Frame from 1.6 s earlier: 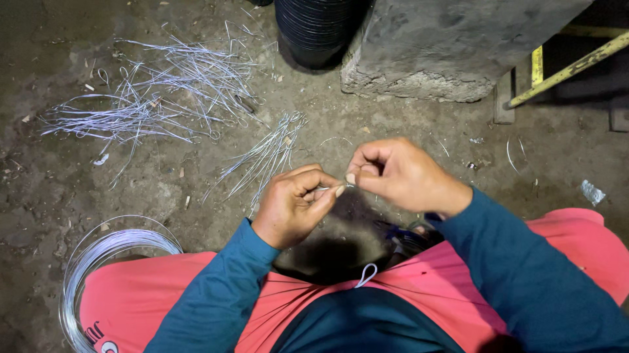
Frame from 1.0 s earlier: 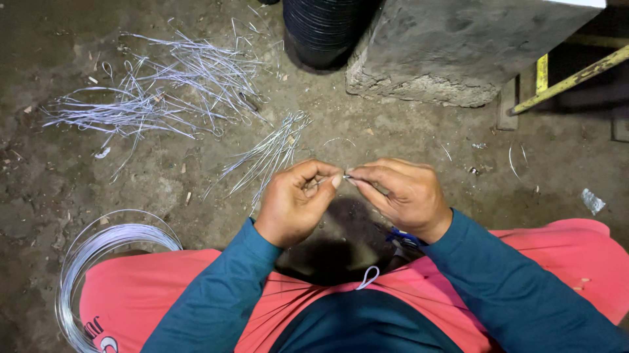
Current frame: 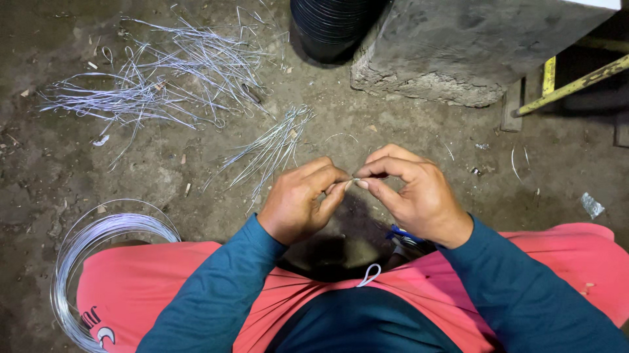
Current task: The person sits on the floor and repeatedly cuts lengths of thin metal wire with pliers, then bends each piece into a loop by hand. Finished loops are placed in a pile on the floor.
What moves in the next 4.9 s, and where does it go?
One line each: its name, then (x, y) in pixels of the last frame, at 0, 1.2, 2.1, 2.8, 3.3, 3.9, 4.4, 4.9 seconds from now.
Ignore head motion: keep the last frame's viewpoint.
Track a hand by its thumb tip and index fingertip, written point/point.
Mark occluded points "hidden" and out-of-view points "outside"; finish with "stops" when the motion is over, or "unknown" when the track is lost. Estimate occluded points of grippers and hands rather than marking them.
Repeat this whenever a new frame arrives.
twisted bundle of long wire strands: (352, 179) (354, 184) (360, 191) (356, 200) (354, 187) (352, 130) (349, 122) (342, 123)
blue-handled pliers: (403, 235) (403, 235) (403, 235) hidden hidden hidden hidden (388, 221)
left hand: (345, 187)/(345, 181) (350, 189)/(347, 189) (351, 199)/(350, 191) (342, 211)/(338, 208) (343, 191)/(338, 185) (350, 194)/(346, 166) (338, 175)/(336, 169) (322, 164)/(320, 159)
right hand: (365, 184)/(365, 176) (364, 188)/(367, 180) (371, 181)/(369, 196) (359, 198)/(362, 208) (368, 195)/(369, 189) (354, 181)/(351, 183) (395, 229)/(398, 222) (393, 232)/(396, 219)

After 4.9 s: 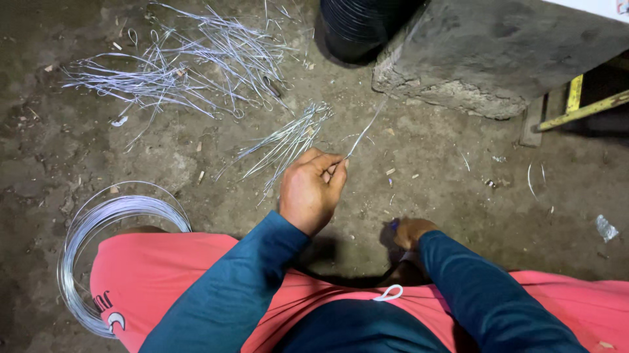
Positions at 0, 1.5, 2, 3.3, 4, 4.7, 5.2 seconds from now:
twisted bundle of long wire strands: (370, 125) (361, 139) (358, 133) (401, 120) (408, 106) (403, 108) (399, 106)
blue-handled pliers: (395, 226) (370, 187) (369, 185) (371, 191) (377, 187) (370, 185) (369, 188)
left hand: (344, 165)/(342, 160) (335, 170)/(336, 162) (333, 164)/(333, 158) (335, 168)/(345, 176) (342, 175)/(338, 162) stops
right hand: (400, 237)/(403, 224) (367, 202)/(379, 204) (361, 201)/(374, 208) (361, 202)/(365, 194) (369, 195)/(369, 185) (361, 201)/(357, 191) (361, 198)/(364, 190)

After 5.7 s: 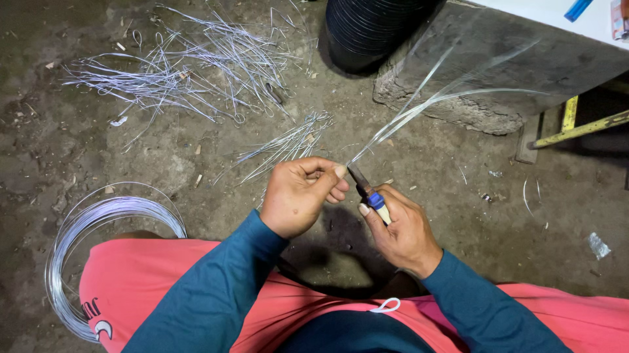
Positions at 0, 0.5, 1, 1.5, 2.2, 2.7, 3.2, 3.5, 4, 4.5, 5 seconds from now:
twisted bundle of long wire strands: (401, 120) (402, 119) (402, 120) (370, 130) (346, 134) (303, 121) (273, 113) (290, 103) (354, 149) (355, 154) (371, 184)
blue-handled pliers: (372, 198) (376, 199) (379, 202) (405, 177) (388, 189) (380, 201) (363, 223) (369, 202) (382, 184) (382, 184) (403, 212)
left hand: (340, 172)/(345, 175) (339, 172)/(349, 179) (342, 176)/(353, 181) (358, 186)/(367, 179) (354, 187)/(367, 189) (299, 129)/(308, 125) (237, 97)/(246, 93) (281, 108)/(289, 105) (345, 162)/(349, 160) (347, 167)/(350, 165) (360, 191)/(360, 193)
right hand: (362, 207)/(366, 200) (365, 208)/(367, 199) (368, 207)/(371, 202) (379, 201)/(398, 210) (365, 215)/(372, 213) (363, 225)/(364, 219) (349, 247)/(349, 242) (357, 218)/(360, 223) (376, 196)/(379, 185) (375, 197)/(383, 195) (393, 231)/(403, 239)

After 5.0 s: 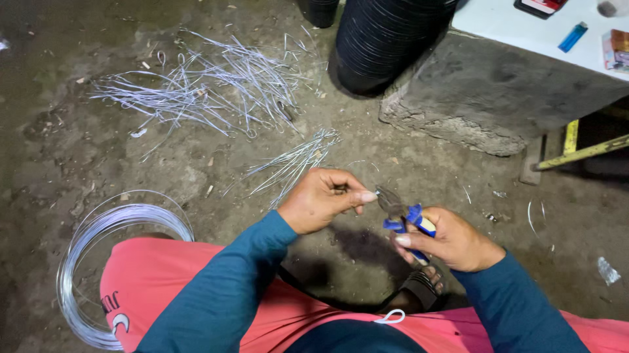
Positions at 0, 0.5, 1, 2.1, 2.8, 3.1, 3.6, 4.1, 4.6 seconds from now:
twisted bundle of long wire strands: (376, 193) (274, 92) hidden (273, 74) stops
blue-handled pliers: (408, 220) (398, 214) (390, 241) (405, 268) stops
looped wire strands: hidden hidden hidden hidden (298, 157) (313, 154) (334, 128) (337, 126) (341, 150)
short thin wire piece: hidden hidden hidden (469, 201) (460, 205) (454, 206) (454, 199) (446, 160) (448, 173)
left hand: (367, 197)/(366, 200) (280, 122)/(287, 115) (290, 162)/(289, 146) (310, 173)/(306, 162) (307, 160)/(307, 160) (316, 154)/(314, 152) (332, 131)/(330, 128) (328, 134)/(326, 128) (339, 157)/(339, 148)
right hand: (398, 237)/(408, 245) (398, 229)/(413, 232) (395, 258)/(404, 256) (466, 197)/(473, 201) (465, 199)/(467, 199) (458, 202)/(463, 203) (458, 204)/(463, 208) (455, 195)/(460, 193) (445, 177)/(443, 176)

